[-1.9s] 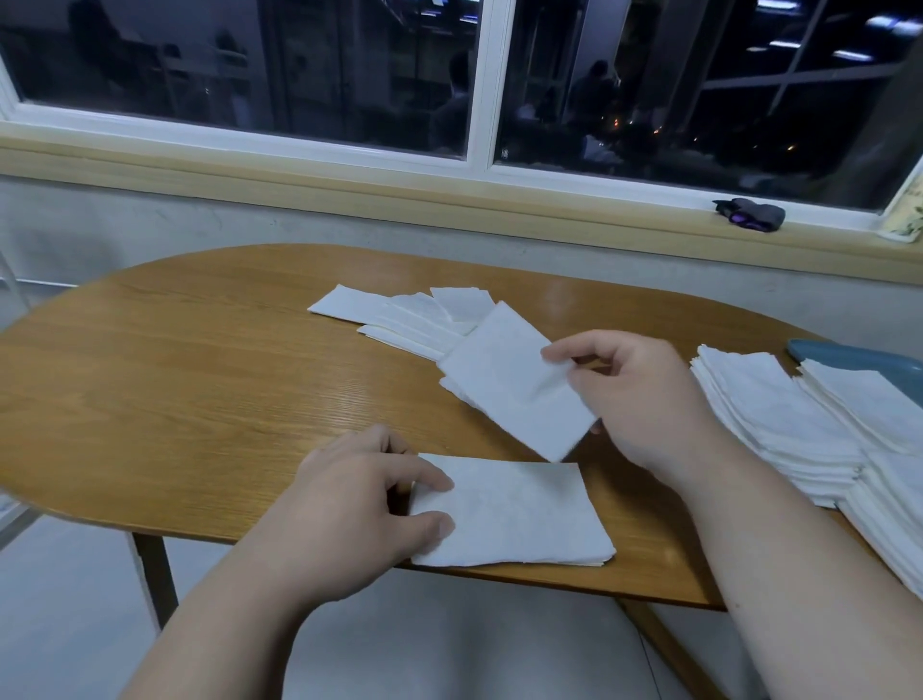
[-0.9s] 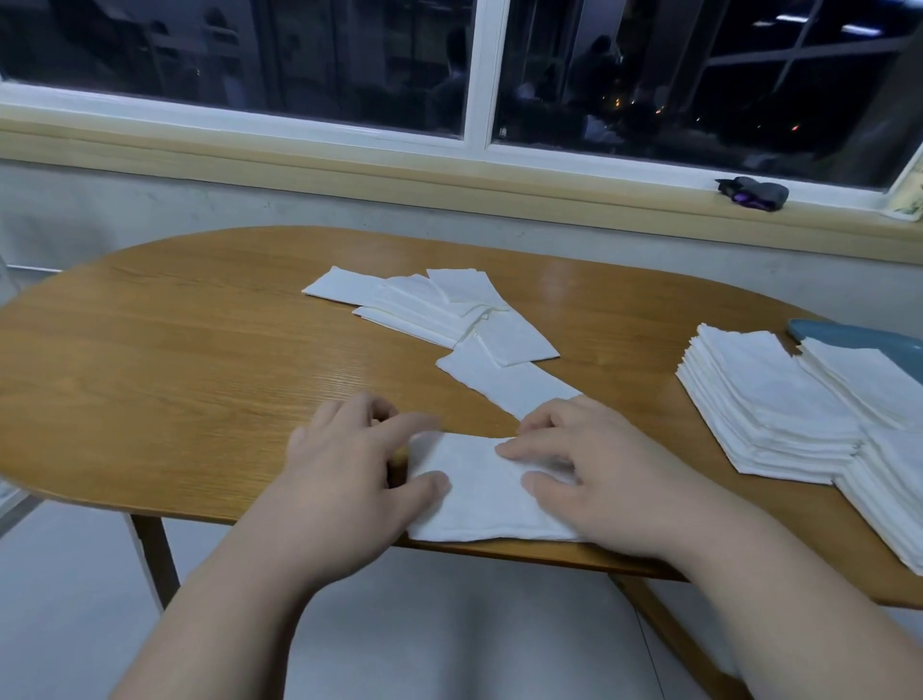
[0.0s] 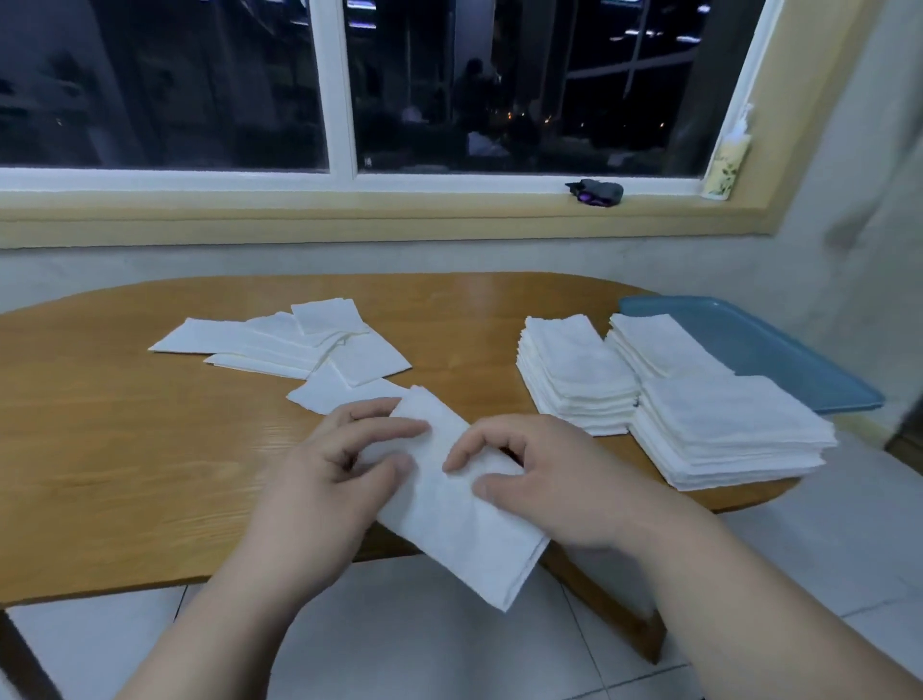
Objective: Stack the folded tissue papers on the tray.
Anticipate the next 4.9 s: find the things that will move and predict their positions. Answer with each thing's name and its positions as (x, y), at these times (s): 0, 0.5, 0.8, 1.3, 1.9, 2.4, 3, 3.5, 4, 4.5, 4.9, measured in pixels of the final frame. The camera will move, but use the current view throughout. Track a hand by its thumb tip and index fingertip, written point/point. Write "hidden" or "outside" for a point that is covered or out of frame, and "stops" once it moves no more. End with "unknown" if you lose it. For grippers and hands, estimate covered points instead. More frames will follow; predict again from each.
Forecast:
small stack of folded white tissues: (454, 512) (587, 365) (574, 361) stops
folded white tissue: (454, 498) (584, 344) (572, 343) stops
folded white tissue: (339, 393) (339, 393) (339, 393) (339, 393) (331, 408) (303, 457) (277, 487) stops
folded white tissue: (366, 358) (366, 358) (366, 358) (366, 358) (366, 358) (366, 358) (371, 360) (384, 341) (308, 426) (318, 439) (324, 458)
left hand: (405, 458)/(432, 432) (557, 343)/(562, 315) (551, 335)/(555, 312) (488, 362)/(493, 359) (302, 457)/(310, 455) (294, 477)/(311, 476) (269, 474)/(278, 474) (274, 483)/(277, 473) (224, 467)/(256, 456) (260, 476)/(267, 433) (217, 476)/(277, 449)
right hand: (476, 477)/(442, 471) (604, 337)/(588, 310) (596, 342)/(572, 325) (525, 356)/(513, 362) (361, 434)/(366, 437) (368, 439)/(362, 444) (399, 357)/(404, 373) (408, 330)/(390, 326) (369, 406)/(339, 401) (395, 421)/(350, 423) (397, 435)/(353, 439)

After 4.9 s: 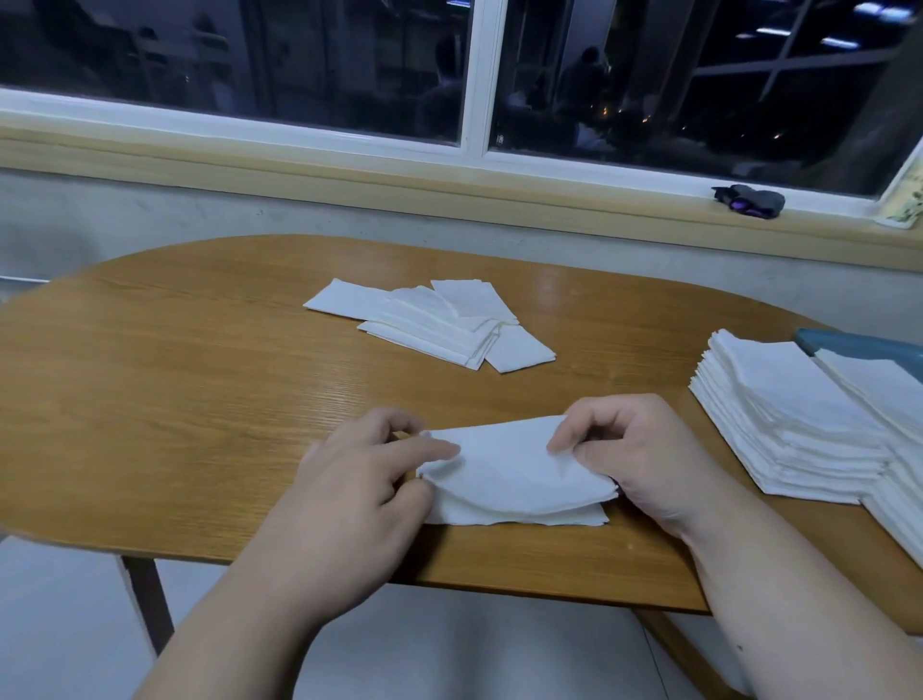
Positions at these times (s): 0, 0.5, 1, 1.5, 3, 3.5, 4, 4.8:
folded white tissue: (518, 348) (518, 348) (518, 348) (509, 344) (498, 432) (508, 465) (502, 472) (504, 482)
left hand: (414, 466)/(465, 445) (449, 479)/(457, 479) (444, 476)/(450, 466) (443, 475)/(450, 461) (440, 422)/(431, 350) (468, 432)/(482, 435) (433, 455)/(452, 457) (431, 452)/(445, 446)
right hand: (581, 451)/(548, 449) (580, 445)/(554, 447) (520, 347)/(544, 346) (492, 368)/(503, 357) (580, 341)/(570, 362) (550, 432)/(529, 428) (536, 447)/(520, 442) (507, 322)/(506, 347)

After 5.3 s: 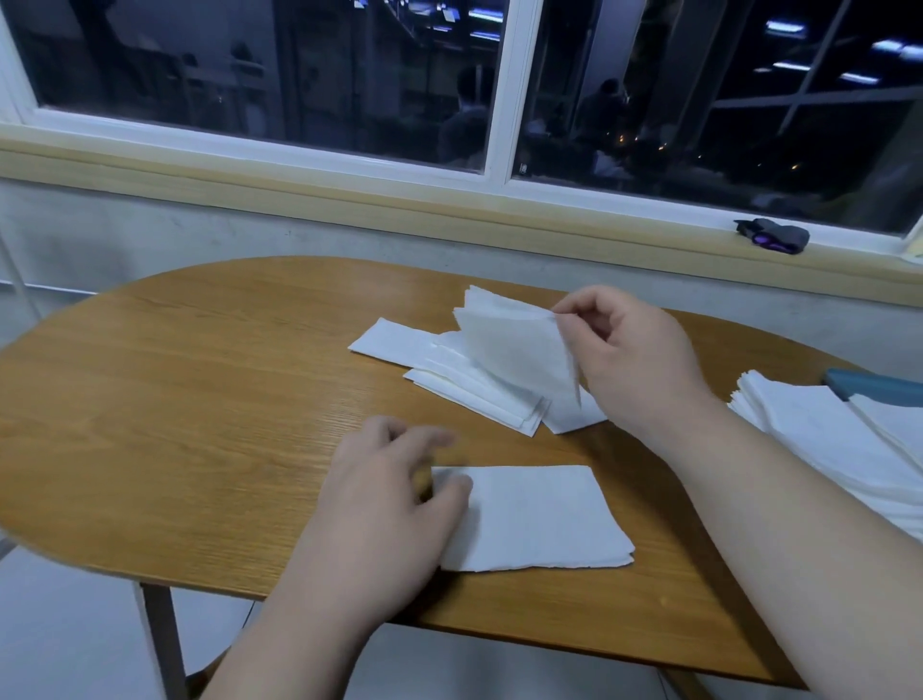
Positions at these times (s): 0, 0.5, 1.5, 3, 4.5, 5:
folded white tissue: (519, 343) (532, 465) (541, 523) (569, 522) (548, 520) (525, 528)
left hand: (464, 469)/(465, 428) (477, 449)/(445, 347) (468, 477)/(476, 476) (491, 474)/(504, 489) (474, 491)/(484, 479) (466, 487)/(476, 469)
right hand: (566, 308)/(553, 317) (586, 421)/(578, 369) (570, 484)/(545, 464) (568, 517)/(558, 457) (578, 450)/(565, 454) (530, 379)/(522, 395)

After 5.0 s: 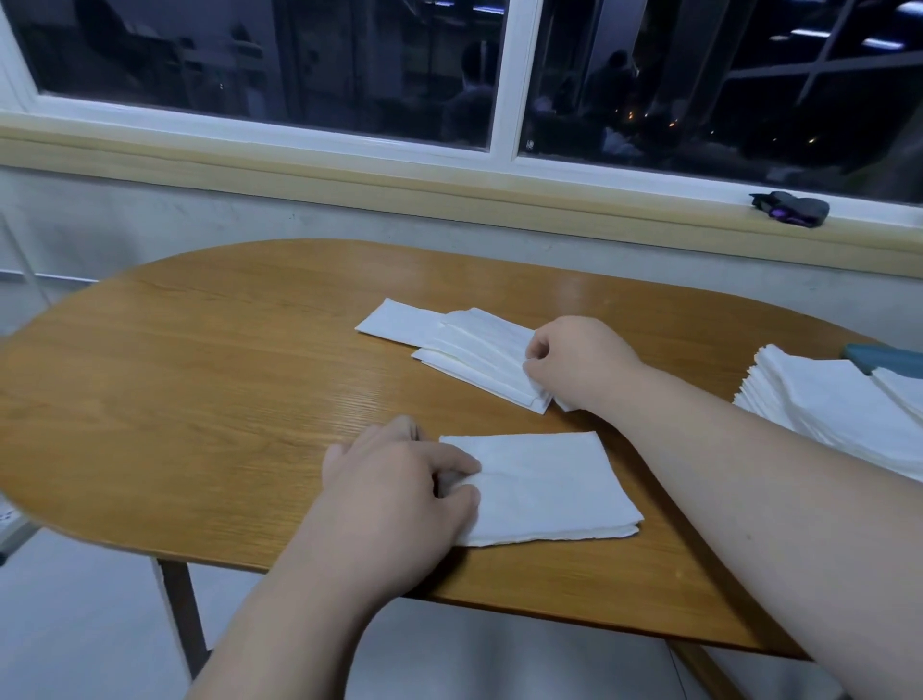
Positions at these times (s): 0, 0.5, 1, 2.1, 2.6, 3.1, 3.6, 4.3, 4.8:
folded white tissue: (498, 335) (509, 318) (525, 425) (521, 485) (566, 501) (651, 589) (816, 627) (872, 410) (887, 383)
left hand: (477, 464)/(487, 446) (466, 441)/(465, 393) (479, 408)/(425, 292) (484, 477)/(494, 466) (541, 485)/(539, 469) (707, 644)/(669, 563) outside outside outside/(903, 352)
right hand: (540, 357)/(533, 373) (573, 296)/(562, 304) (620, 387)/(605, 394) (584, 446)/(550, 436) (621, 500)/(584, 464) (769, 644)/(734, 555) outside outside outside

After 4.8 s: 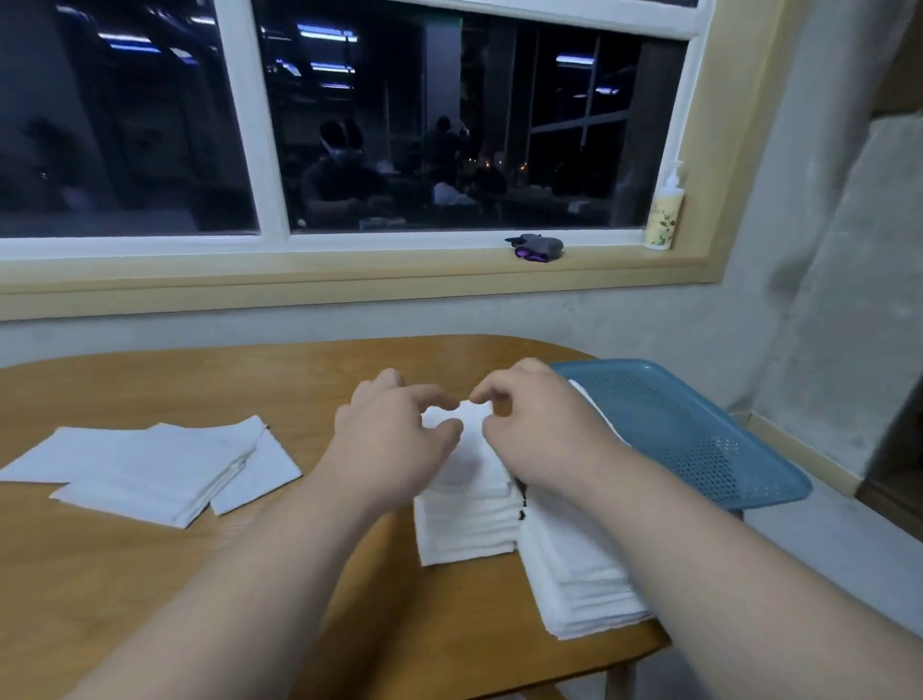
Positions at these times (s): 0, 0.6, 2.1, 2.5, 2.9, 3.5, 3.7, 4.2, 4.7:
folded white tissue: (180, 459) (180, 459) (103, 485) outside outside outside stops
left hand: (460, 411)/(462, 395) (26, 573)/(46, 551) (18, 571)/(25, 520) outside outside outside outside outside outside
right hand: (495, 413)/(466, 400) (160, 491)/(160, 472) (168, 468)/(167, 479) (101, 549)/(91, 561) (128, 546)/(98, 551) (137, 504)/(163, 480) (151, 497)/(160, 488) (170, 464)/(155, 475) (94, 530)/(73, 525)

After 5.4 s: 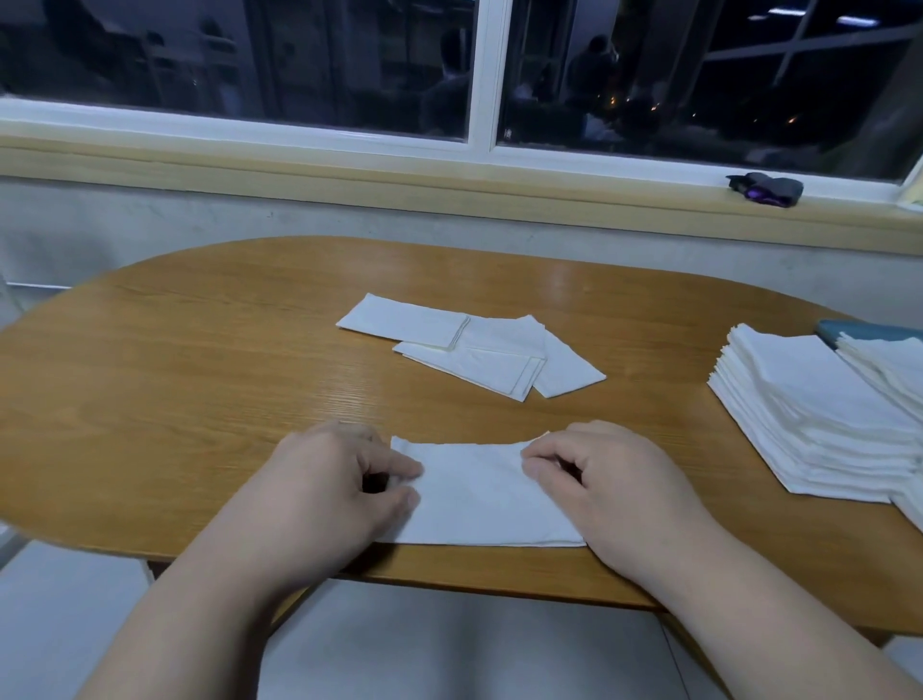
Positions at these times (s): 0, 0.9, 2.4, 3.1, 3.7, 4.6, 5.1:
folded white tissue: (479, 494) (452, 497) (452, 497) hidden hidden hidden hidden
folded white tissue: (405, 322) (395, 320) (437, 408) (442, 480) (426, 486) (437, 488) (437, 488)
folded white tissue: hidden hidden (396, 323) (396, 323) (396, 323) (391, 313) (389, 379)
left hand: (420, 480)/(432, 471) (390, 465)/(398, 448) (412, 429)/(378, 311) (380, 469)/(409, 459) (381, 490)/(392, 469) (381, 469)/(389, 458) (367, 396)/(288, 278)
right hand: (527, 453)/(519, 466) (468, 315)/(471, 327) (531, 380)/(510, 374) (516, 429)/(498, 437) (483, 463)/(486, 454) (460, 311)/(456, 326) (476, 353)/(478, 371)

